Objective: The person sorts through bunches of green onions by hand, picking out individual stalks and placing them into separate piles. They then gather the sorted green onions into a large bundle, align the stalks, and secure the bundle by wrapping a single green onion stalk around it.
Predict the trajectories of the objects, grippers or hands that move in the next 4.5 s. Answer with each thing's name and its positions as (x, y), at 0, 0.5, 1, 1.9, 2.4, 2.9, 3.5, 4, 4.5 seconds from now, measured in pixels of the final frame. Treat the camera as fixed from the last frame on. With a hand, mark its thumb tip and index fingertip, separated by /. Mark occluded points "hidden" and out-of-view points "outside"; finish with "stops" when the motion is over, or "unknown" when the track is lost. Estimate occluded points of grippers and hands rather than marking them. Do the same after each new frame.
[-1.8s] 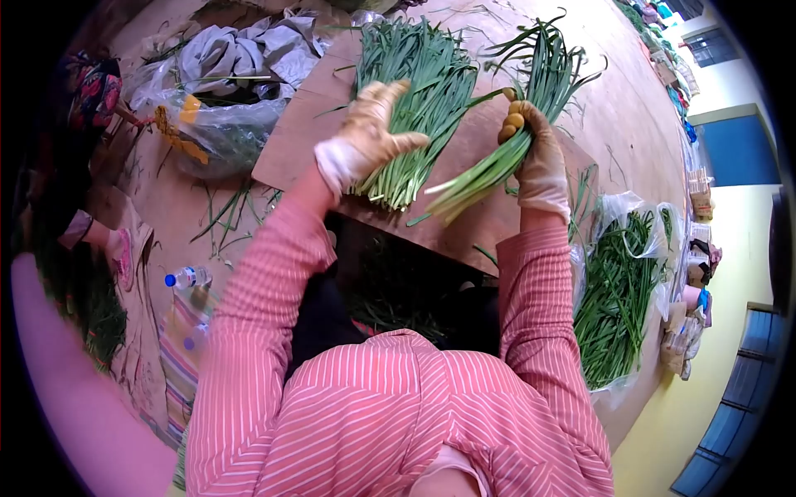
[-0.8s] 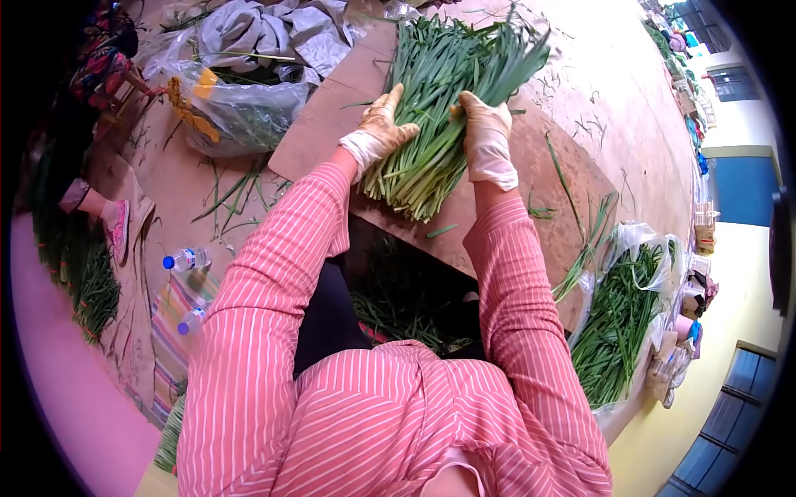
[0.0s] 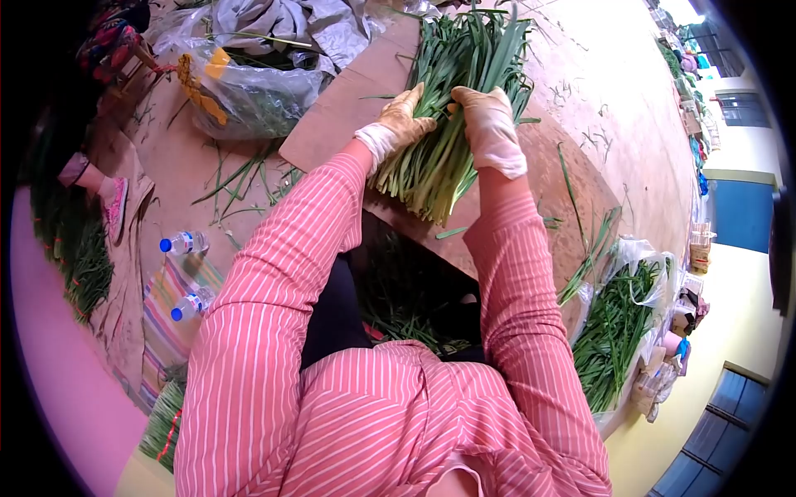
large bundle of green onions: (445, 114) (452, 108) (454, 112) (466, 117) (466, 117) (496, 126) (516, 262) (533, 259) (592, 188)
left hand: (434, 124)/(419, 83) (448, 111)/(420, 85) (442, 128)/(423, 89) (468, 117)/(417, 69) (420, 84)/(383, 101) (496, 116)/(462, 136) (491, 273)/(500, 276) (515, 299)/(512, 280) (532, 205)/(569, 253)
right hand: (454, 84)/(466, 94) (449, 83)/(485, 84) (438, 84)/(442, 91) (483, 208)/(504, 187) (513, 179)/(508, 179) (501, 144)/(494, 130) (518, 315)/(514, 275) (501, 311)/(516, 268) (553, 265)/(581, 203)

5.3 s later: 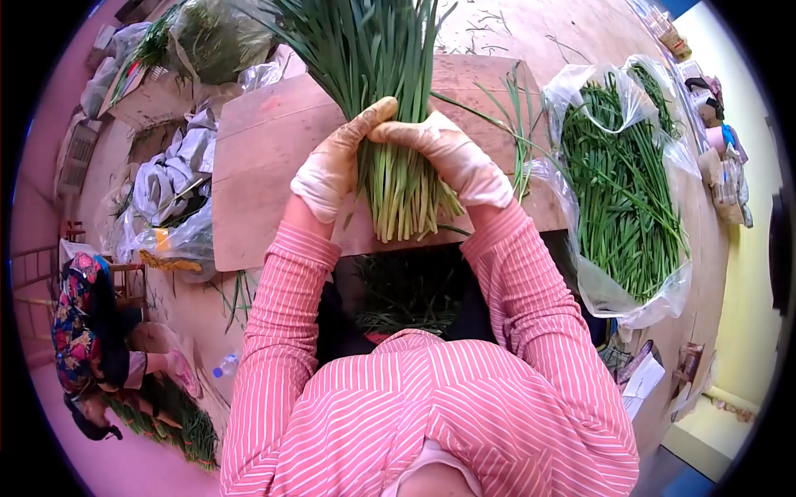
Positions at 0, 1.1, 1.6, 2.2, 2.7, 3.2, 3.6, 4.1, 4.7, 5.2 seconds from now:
large bundle of green onions: (386, 93) hidden (389, 125) (388, 127) (388, 128) (389, 128) (390, 128) (389, 126) (385, 123) (382, 121)
right hand: (382, 135)/(382, 108) (403, 141)/(435, 118) (433, 189)/(435, 183) (418, 182)/(426, 188) (418, 171)/(423, 181) (425, 166)/(433, 172) (418, 156)/(423, 162) (414, 237)/(430, 158) (413, 213)/(434, 148) (418, 194)/(420, 185)

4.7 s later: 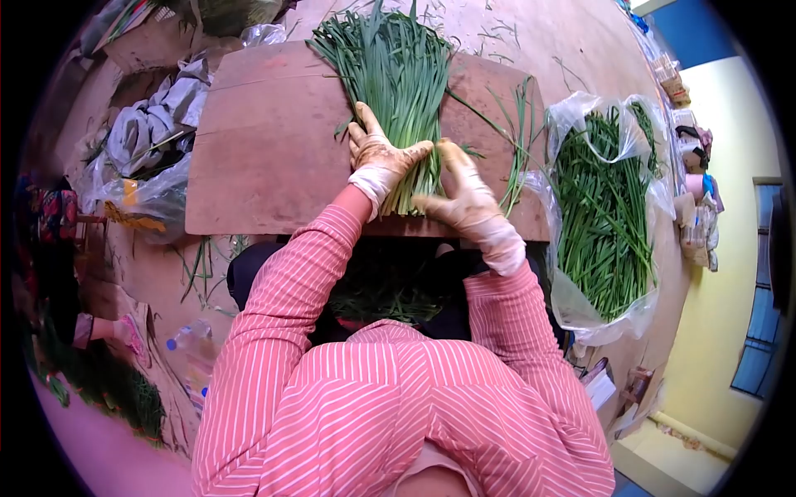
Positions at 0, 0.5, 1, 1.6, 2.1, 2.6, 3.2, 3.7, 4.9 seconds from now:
large bundle of green onions: (400, 106) (398, 103) (384, 97) (387, 100) (380, 93) (396, 101) (400, 110) stops
left hand: (431, 148)/(354, 104) (422, 150)/(353, 101) (413, 150)/(360, 105) (409, 156)/(361, 109) (417, 154)/(358, 103) stops
right hand: (414, 201)/(446, 141) (415, 183)/(417, 174) (368, 108)/(362, 74) (353, 91)/(351, 84) (367, 12)/(373, 9) (479, 110)/(478, 106) (429, 206)/(431, 205) (420, 193)/(434, 194) (496, 106)/(487, 118)

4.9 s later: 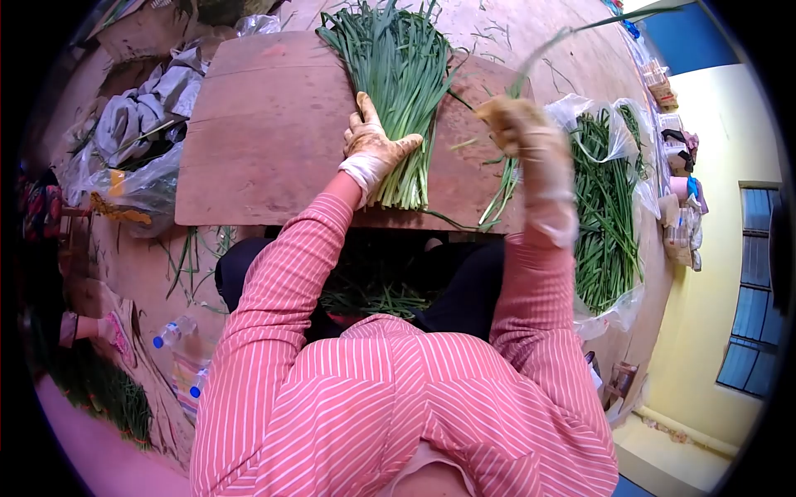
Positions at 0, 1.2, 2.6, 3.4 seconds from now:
single green onion stalk: (537, 55) (511, 134) stops
right hand: (506, 103)/(495, 114) (408, 158)/(409, 155) (441, 147)/(450, 153) (475, 189)/(479, 185)

